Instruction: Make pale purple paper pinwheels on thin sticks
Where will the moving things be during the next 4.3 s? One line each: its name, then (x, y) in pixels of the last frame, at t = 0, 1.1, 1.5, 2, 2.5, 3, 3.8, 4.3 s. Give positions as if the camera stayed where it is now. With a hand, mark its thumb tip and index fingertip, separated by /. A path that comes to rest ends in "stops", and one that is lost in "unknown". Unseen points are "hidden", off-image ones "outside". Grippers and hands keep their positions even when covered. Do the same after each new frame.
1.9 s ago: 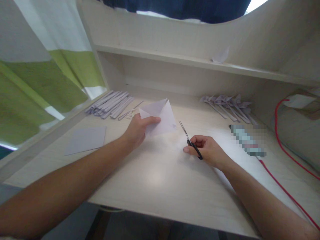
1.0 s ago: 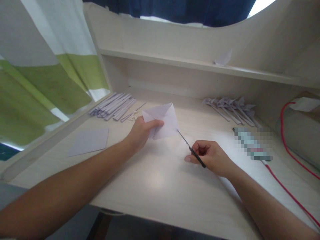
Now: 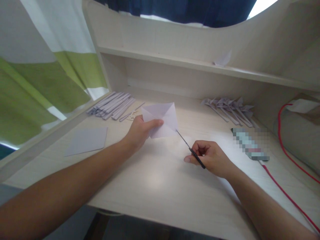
creased pale purple paper square with diagonal slits: (162, 121) (162, 120) (162, 120) (161, 120) (162, 120) (161, 120) (161, 120) (169, 135)
left hand: (165, 121)/(162, 117) (165, 121)/(162, 116) (165, 121)/(162, 116) (165, 121)/(162, 116) (165, 121)/(161, 116) (165, 121)/(161, 116) (165, 121)/(161, 117) (170, 138)/(169, 136)
right hand: (183, 160)/(198, 159) (183, 159)/(198, 158) (183, 160)/(198, 159) (183, 159)/(198, 158) (183, 159)/(199, 159) (183, 159)/(200, 158) (184, 159)/(200, 158) (195, 159)/(202, 160)

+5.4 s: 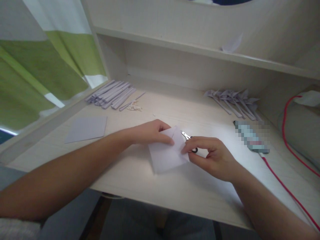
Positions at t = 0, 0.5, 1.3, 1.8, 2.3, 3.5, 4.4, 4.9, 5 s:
creased pale purple paper square with diagonal slits: (169, 149) (173, 131) (174, 126) stops
left hand: (173, 142)/(172, 141) (179, 131)/(175, 129) (179, 128)/(175, 127) (178, 127)/(174, 126) (179, 128)/(176, 125) (179, 130)/(176, 128) stops
right hand: (188, 153)/(182, 154) (189, 143)/(184, 140) (189, 142)/(186, 139) (188, 144)/(188, 142) (187, 142)/(189, 140) (185, 146)/(184, 145) (186, 144)/(186, 141) stops

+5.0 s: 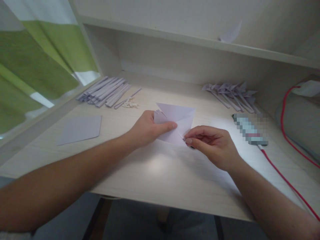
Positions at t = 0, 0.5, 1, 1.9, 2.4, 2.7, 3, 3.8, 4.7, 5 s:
right hand: (185, 141)/(185, 138) (186, 142)/(185, 138) (186, 142)/(186, 139) (188, 139)/(190, 138) (186, 139)/(189, 137) (187, 138)/(189, 138) (186, 140)/(191, 137) stops

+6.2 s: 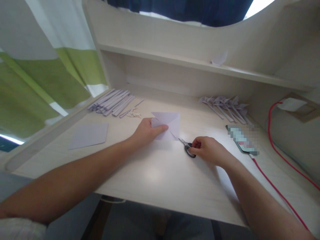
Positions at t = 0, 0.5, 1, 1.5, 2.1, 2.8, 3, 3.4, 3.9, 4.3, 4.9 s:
creased pale purple paper square with diagonal slits: (166, 126) (163, 121) (160, 115) stops
black-handled scissors: (188, 147) (193, 132) (188, 141) (191, 138) (186, 140) (184, 143) (184, 143) (184, 143) (184, 143) (184, 143) (189, 141)
left hand: (167, 128)/(167, 128) (164, 123)/(162, 125) (162, 117)/(159, 117) stops
right hand: (190, 149)/(193, 151) (189, 140)/(198, 139) (181, 149)/(186, 147) (183, 147)/(185, 150) (178, 149)/(187, 149) (177, 151)/(188, 152) (177, 151)/(188, 152) (177, 151)/(189, 153) (176, 151)/(189, 153) (177, 151)/(190, 153) (182, 147)/(193, 149)

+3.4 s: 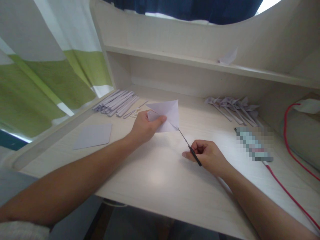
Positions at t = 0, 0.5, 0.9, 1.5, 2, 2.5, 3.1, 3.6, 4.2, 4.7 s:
creased pale purple paper square with diagonal slits: (165, 117) (165, 116) (165, 117) (163, 116) (177, 148) (181, 134) (177, 136) (175, 134) (173, 132) (173, 132)
black-handled scissors: (190, 147) (190, 147) (190, 147) (196, 145) (202, 143) (207, 137) (201, 142) (201, 145) (196, 151) (187, 157)
left hand: (167, 118)/(164, 119) (167, 118)/(164, 119) (167, 118)/(164, 119) (167, 118)/(164, 119) (177, 150)/(176, 149) (181, 133)/(177, 134) (179, 136)/(177, 135) unknown
right hand: (183, 155)/(195, 157) (182, 154)/(195, 157) (182, 155)/(196, 157) (187, 150)/(199, 153) (187, 150)/(195, 153) (191, 142)/(195, 150) (185, 146)/(190, 153) (196, 151)/(206, 156) (197, 156)/(201, 161) (194, 151)/(195, 155)

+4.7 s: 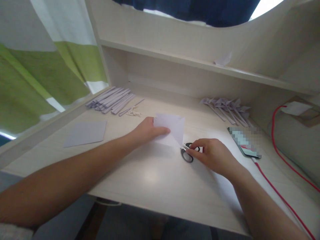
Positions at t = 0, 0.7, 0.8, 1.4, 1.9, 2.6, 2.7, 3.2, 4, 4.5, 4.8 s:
left hand: (169, 132)/(168, 131) (172, 134)/(171, 133) (172, 134)/(171, 133) (173, 135)/(173, 133) (173, 136)/(173, 133) (176, 135)/(173, 135) stops
right hand: (189, 150)/(189, 153) (187, 149)/(181, 148) (186, 149)/(183, 148) stops

